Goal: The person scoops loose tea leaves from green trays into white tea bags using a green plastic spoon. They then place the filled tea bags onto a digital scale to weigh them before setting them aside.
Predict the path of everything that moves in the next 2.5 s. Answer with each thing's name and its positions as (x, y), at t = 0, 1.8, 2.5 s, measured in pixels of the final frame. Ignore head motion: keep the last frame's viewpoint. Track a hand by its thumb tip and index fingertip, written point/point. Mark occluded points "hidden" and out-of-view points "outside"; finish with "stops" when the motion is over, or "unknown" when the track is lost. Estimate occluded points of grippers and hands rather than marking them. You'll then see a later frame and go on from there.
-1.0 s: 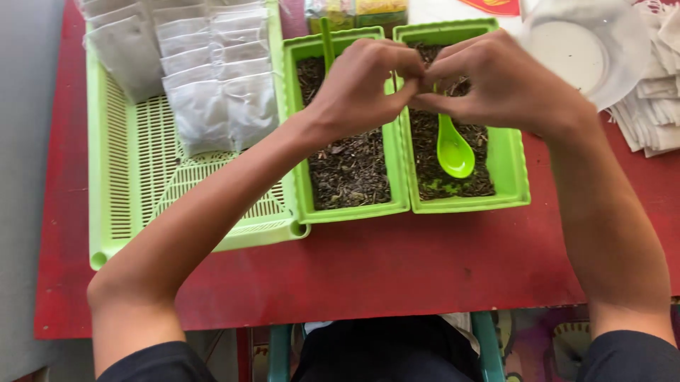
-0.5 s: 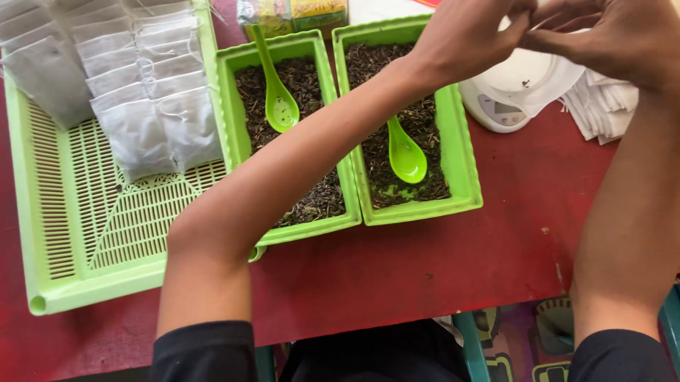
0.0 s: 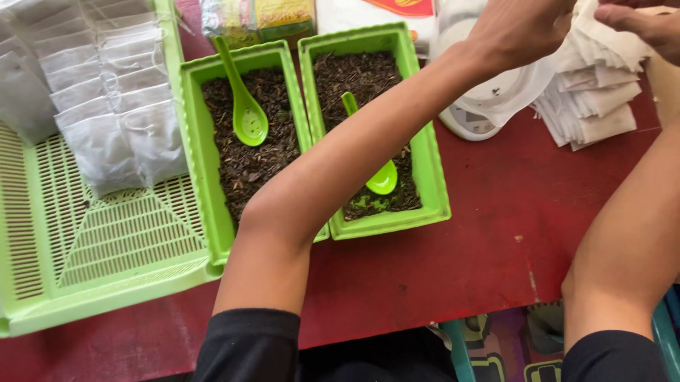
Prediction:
empty white tea bag: hidden (480, 43) (335, 92)
right hand: (596, 11)/(602, 8) (493, 25)/outside (340, 100)/(350, 98)

